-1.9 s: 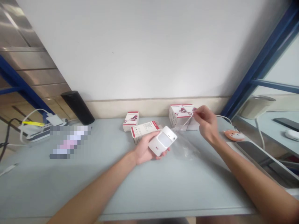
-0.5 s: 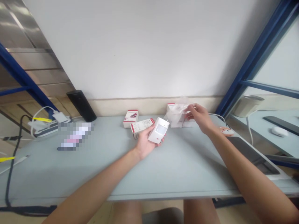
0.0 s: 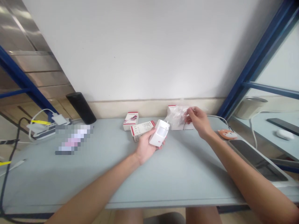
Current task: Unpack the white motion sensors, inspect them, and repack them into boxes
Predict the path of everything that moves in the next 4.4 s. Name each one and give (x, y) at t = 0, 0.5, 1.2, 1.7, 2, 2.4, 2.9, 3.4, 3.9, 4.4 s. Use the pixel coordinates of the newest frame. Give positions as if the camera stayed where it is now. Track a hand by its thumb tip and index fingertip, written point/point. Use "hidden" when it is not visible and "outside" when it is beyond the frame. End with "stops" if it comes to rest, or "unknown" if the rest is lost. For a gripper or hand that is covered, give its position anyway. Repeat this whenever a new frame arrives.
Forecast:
white motion sensor: (159, 134) (162, 134) (160, 133) (167, 131) (166, 132) (165, 131) (166, 131) (166, 131) (166, 133) (164, 132)
clear plastic bag: (177, 116) (174, 116) (171, 115) (170, 116) (169, 118) (167, 120) (167, 122) (167, 126) (166, 131) (164, 131)
left hand: (157, 128)/(162, 128) (158, 129)/(162, 124) (158, 128)/(161, 125) (164, 134)/(162, 129) (165, 136)/(162, 124) (166, 137)/(161, 126) (165, 135)/(161, 127) (167, 138)/(161, 124) (168, 144)/(164, 131) (168, 137)/(163, 126)
right hand: (187, 107)/(187, 113) (183, 109)/(183, 115) (166, 126)/(165, 133) (168, 136)/(165, 130) (166, 138)/(162, 130) (168, 135)/(165, 127) (167, 135)/(165, 128) (167, 143)/(164, 135) (165, 145)/(160, 136) (166, 146)/(160, 134)

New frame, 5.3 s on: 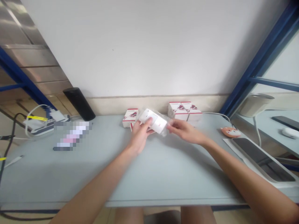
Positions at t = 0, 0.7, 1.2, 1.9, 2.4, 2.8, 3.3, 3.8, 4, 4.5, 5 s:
white motion sensor: (153, 121) (158, 122) (161, 122) (159, 119) (157, 125) (164, 119) (172, 116) (171, 115) (171, 115) (170, 115) (164, 113)
clear plastic bag: (155, 123) (159, 122) (162, 122) (160, 119) (157, 124) (164, 117) (172, 116) (171, 114) (171, 114) (171, 113) (165, 111)
white and red sensor box: (135, 128) (135, 128) (135, 128) (135, 128) (135, 128) (135, 128) (152, 126) (153, 123) (153, 125) (156, 127) (157, 126)
left hand: (152, 118)/(150, 116) (158, 128)/(150, 112) (158, 126)/(154, 121) (152, 123)/(158, 123) (148, 116)/(154, 128) (146, 116)/(148, 114) (154, 132)/(155, 119) (156, 132)/(153, 119) (158, 132)/(153, 120) (159, 131)/(153, 121) (156, 125)/(152, 119)
right hand: (167, 127)/(169, 131) (171, 125)/(173, 123) (173, 117)/(175, 121) (169, 119)/(170, 125) (163, 132)/(166, 120) (162, 134)/(160, 118) (169, 127)/(168, 113) (168, 127)/(167, 112) (168, 127)/(168, 112) (170, 128)/(168, 118) (168, 126)/(170, 107)

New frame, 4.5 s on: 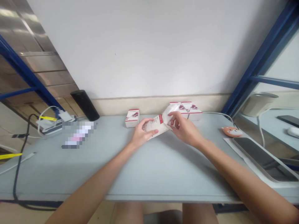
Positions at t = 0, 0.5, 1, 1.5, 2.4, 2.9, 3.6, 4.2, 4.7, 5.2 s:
white motion sensor: (170, 114) (163, 112) (158, 120) hidden hidden hidden hidden hidden hidden hidden
clear plastic bag: (171, 113) (165, 111) (158, 119) hidden hidden hidden hidden hidden hidden hidden
white and red sensor box: (156, 126) (156, 125) (158, 133) (158, 136) (163, 141) (164, 144) (159, 144) (159, 145) (156, 148) (151, 137)
left hand: (159, 130)/(153, 121) (156, 125)/(152, 119) (161, 129)/(153, 115) (158, 128)/(161, 119) (166, 134)/(163, 120) (167, 138)/(168, 122) (169, 143)/(171, 125) (163, 142)/(160, 122) (164, 143)/(160, 122) (144, 120)/(151, 119)
right hand: (170, 127)/(167, 118) (167, 125)/(169, 107) (164, 128)/(171, 107) (165, 129)/(171, 106) (166, 130)/(160, 129) (167, 132)/(163, 134) (172, 134)/(163, 136) (165, 133)/(156, 135) (166, 133)/(159, 135) (155, 149)/(156, 120)

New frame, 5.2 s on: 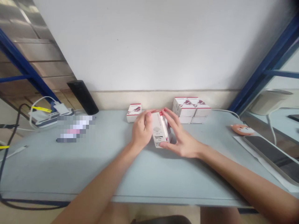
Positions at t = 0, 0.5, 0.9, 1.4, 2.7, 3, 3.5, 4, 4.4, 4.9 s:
white and red sensor box: (160, 129) (153, 126) (146, 116) (141, 111) (141, 109) stops
white and red sensor box: (184, 106) (184, 106) (184, 106) (184, 106) (184, 106) (184, 106) (184, 106) (180, 105) (180, 105) (158, 111)
left hand: (149, 113)/(156, 112) (141, 116)/(143, 112) (140, 115)/(141, 110) (134, 120)/(138, 111) (133, 117)/(134, 111) (133, 117)/(138, 111) (138, 118)/(145, 114) (150, 124)/(156, 127) (152, 124)/(158, 128) (148, 109)/(142, 111)
right hand: (160, 145)/(162, 112) (162, 136)/(164, 127) (153, 126)/(156, 119) (150, 119)/(150, 114) (153, 122)/(148, 112) (153, 122)/(147, 113) (179, 106)/(175, 100) (180, 116)/(180, 104) (178, 111)/(181, 101) (161, 117)/(162, 111)

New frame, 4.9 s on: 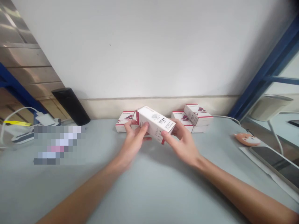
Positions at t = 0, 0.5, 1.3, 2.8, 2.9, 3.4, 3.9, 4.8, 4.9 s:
white and red sensor box: (156, 124) (164, 133) (159, 134) (159, 132) (158, 132) (159, 132) (161, 133) (157, 132) (157, 132)
small white mounting bracket: hidden hidden hidden hidden hidden hidden (171, 121) (170, 139) (177, 139)
left hand: (146, 122)/(138, 123) (152, 137)/(160, 126) (146, 136)/(164, 129) (149, 136)/(164, 128) (148, 136)/(165, 128) (152, 137)/(164, 126) (153, 137)/(163, 126) (149, 136)/(154, 127) (148, 137)/(154, 127)
right hand: (161, 132)/(162, 123) (162, 133)/(161, 120) (179, 116)/(174, 129) (172, 128)/(167, 126) (172, 128)/(165, 124) (166, 128)/(165, 126) (173, 119)/(173, 120) (174, 132)/(172, 134) (180, 120)/(177, 120)

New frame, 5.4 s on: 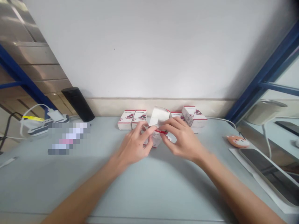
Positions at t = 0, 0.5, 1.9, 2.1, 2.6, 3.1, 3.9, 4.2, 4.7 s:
white and red sensor box: (156, 131) (159, 132) (159, 133) (161, 133) (160, 133) (162, 132) (165, 130) (158, 129) (141, 135)
white motion sensor in plastic bag: hidden hidden hidden hidden hidden hidden (181, 120) (187, 116) (189, 118)
left hand: (149, 137)/(156, 128) (149, 136)/(156, 129) (150, 137)/(158, 129) (150, 138)/(162, 130) (156, 141)/(151, 121) (157, 142)/(156, 127) (158, 138)/(158, 123) (151, 134)/(154, 121) (135, 130)/(139, 126)
right hand: (163, 136)/(159, 134) (163, 133)/(165, 133) (174, 128)/(167, 124) (178, 126)/(169, 122) (176, 124)/(170, 126) (175, 127)/(173, 128) (184, 116)/(182, 113) (202, 110)/(201, 105) (203, 111)/(207, 107)

